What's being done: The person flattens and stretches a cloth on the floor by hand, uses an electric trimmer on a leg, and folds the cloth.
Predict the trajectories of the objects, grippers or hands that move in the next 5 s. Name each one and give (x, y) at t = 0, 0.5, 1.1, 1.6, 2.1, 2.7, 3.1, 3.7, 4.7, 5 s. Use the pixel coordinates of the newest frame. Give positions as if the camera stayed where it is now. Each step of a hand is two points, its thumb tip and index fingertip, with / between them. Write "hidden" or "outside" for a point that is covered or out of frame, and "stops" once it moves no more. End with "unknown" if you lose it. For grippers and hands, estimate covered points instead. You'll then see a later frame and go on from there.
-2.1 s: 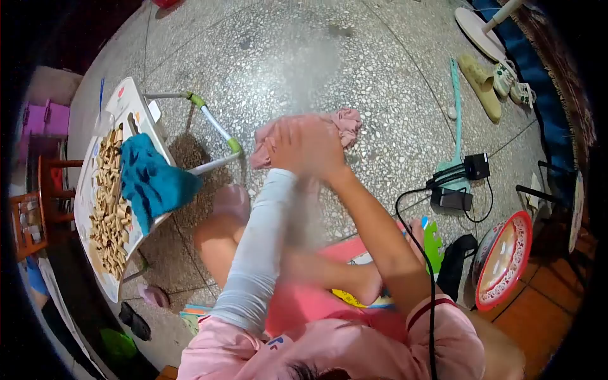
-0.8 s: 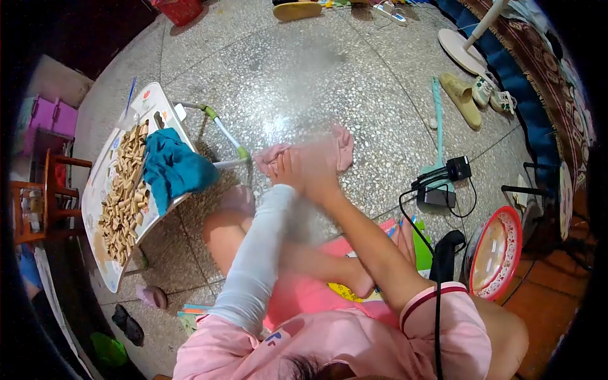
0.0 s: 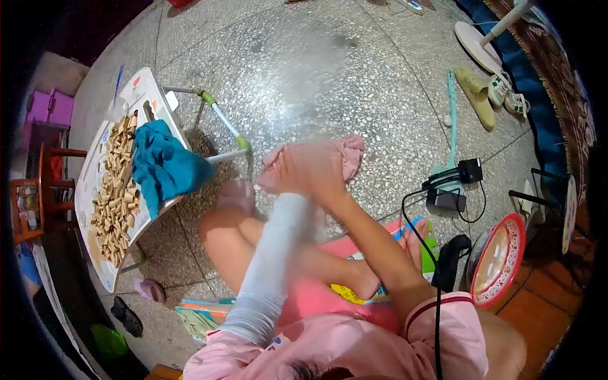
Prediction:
pink cloth: (313, 162) (295, 103) (291, 83) (300, 106) (313, 157) (323, 181) stops
left hand: (304, 171)/(297, 150) (288, 104)/(279, 90) (286, 83)/(278, 72) unknown
right hand: (307, 171)/(305, 153) (292, 107)/(288, 92) (290, 89)/(285, 72) (290, 119)/(290, 106) (312, 180)/(310, 164) (320, 211)/(321, 183) (326, 225)/(327, 210) (410, 259)/(412, 234) (401, 227)/(404, 226) (393, 232)/(392, 227)

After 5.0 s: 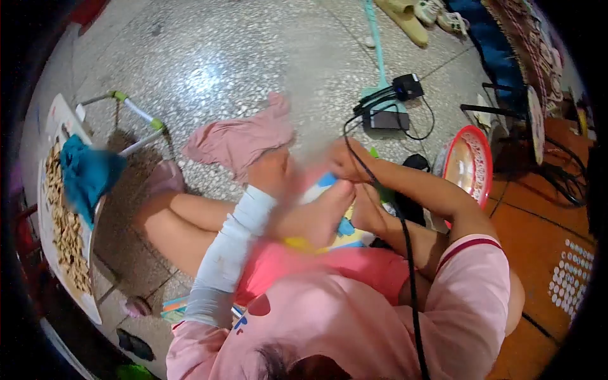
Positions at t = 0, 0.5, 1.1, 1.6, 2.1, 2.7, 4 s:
left hand: (293, 158)/(285, 161) (308, 159)/(307, 153) (347, 157)/(351, 154) (340, 163)/(346, 158) (340, 163)/(346, 160) (335, 166)/(347, 159) (335, 162)/(347, 154)
right hand: (330, 166)/(329, 162) (346, 124)/(344, 131) stops

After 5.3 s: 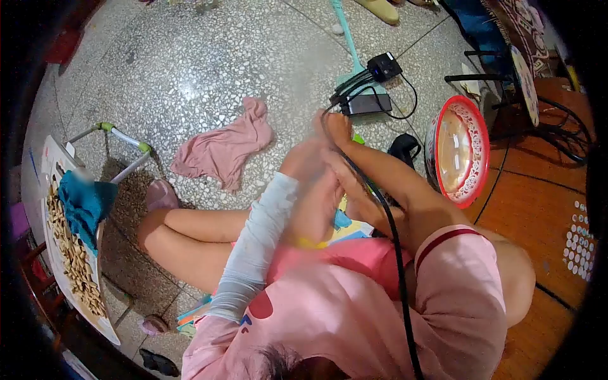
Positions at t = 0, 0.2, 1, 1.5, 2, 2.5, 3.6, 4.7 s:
left hand: (320, 140)/(324, 141) (283, 126)/(291, 140) (172, 157)/(217, 128) (179, 155)/(218, 131) (185, 154)/(224, 133) (190, 152)/(228, 133) stops
right hand: (326, 116)/(330, 121) (319, 120)/(323, 122) (206, 160)/(205, 151) (200, 164)/(195, 157) (201, 161)/(200, 157) (203, 162)/(204, 157) (204, 164)/(204, 158) (210, 156)/(209, 154)

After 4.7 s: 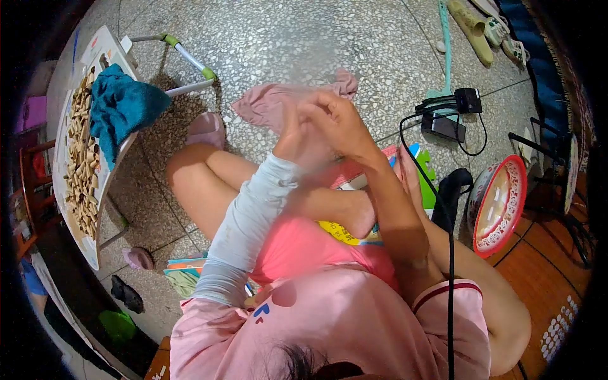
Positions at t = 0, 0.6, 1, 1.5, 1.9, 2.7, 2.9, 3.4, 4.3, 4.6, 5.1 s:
pink cloth: (290, 102) (290, 102) (290, 102) (290, 102) (290, 102) (290, 102) (290, 102) (299, 103) (305, 96) (270, 103) (297, 102)
left hand: (281, 97)/(331, 99) (286, 96)/(334, 102) (290, 98)/(320, 113) (291, 98)/(336, 101) (286, 103)/(331, 106) (296, 100)/(332, 107) (321, 110)/(319, 104) (303, 124)/(282, 100) (270, 89)/(267, 81) (229, 97)/(224, 86) (247, 85)/(231, 70)
right hand: (305, 109)/(300, 107) (311, 105)/(304, 114) (313, 108)/(306, 114) (315, 106)/(305, 109) (304, 116)/(303, 110) (313, 121)/(316, 114) (320, 109)/(317, 99) (331, 107)/(332, 98) (326, 117)/(329, 94) (306, 117)/(311, 99) (356, 79)/(360, 59)

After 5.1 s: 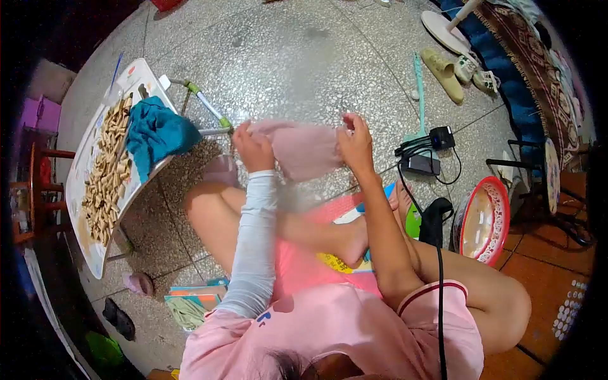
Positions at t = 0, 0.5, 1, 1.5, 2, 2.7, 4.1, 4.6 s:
pink cloth: (298, 148) (306, 139) (302, 100) (295, 64) (288, 64) (259, 82) (301, 169) (302, 169)
left hand: (261, 133)/(249, 121) (303, 143)/(286, 125) (299, 101)/(287, 85) (294, 62)/(288, 49) (284, 63)/(277, 53) (260, 91)/(242, 81) (293, 184)/(285, 165) (305, 187)/(287, 165)
right hand: (342, 129)/(345, 114) (312, 149)/(318, 132) (308, 104)/(312, 90) (301, 66)/(306, 54) (291, 67)/(298, 54) (265, 87)/(264, 73) (312, 184)/(312, 175) (305, 185)/(303, 167)

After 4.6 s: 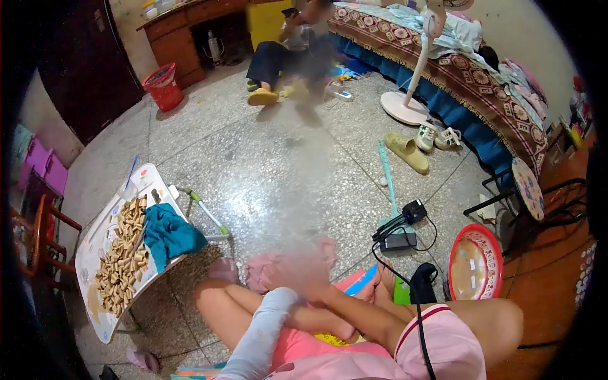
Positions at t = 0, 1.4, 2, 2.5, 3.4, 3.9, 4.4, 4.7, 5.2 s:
pink cloth: (292, 266) (285, 248) (275, 208) (270, 189) (280, 234) (287, 258) stops
left hand: (298, 280)/(280, 264) (287, 249)/(273, 235) (275, 209)/(265, 196) (271, 189)/(262, 178) (282, 249)/(269, 232) (293, 274)/(276, 254) (288, 271)/(279, 257) (287, 270)/(277, 255) (291, 276)/(276, 256)
right hand: (295, 278)/(292, 264) (293, 252)/(294, 235) (280, 206)/(283, 199) (275, 191)/(276, 179) (285, 249)/(285, 231) (301, 273)/(300, 262) (352, 303)/(345, 289) (388, 311)/(379, 294) (369, 315)/(364, 302)

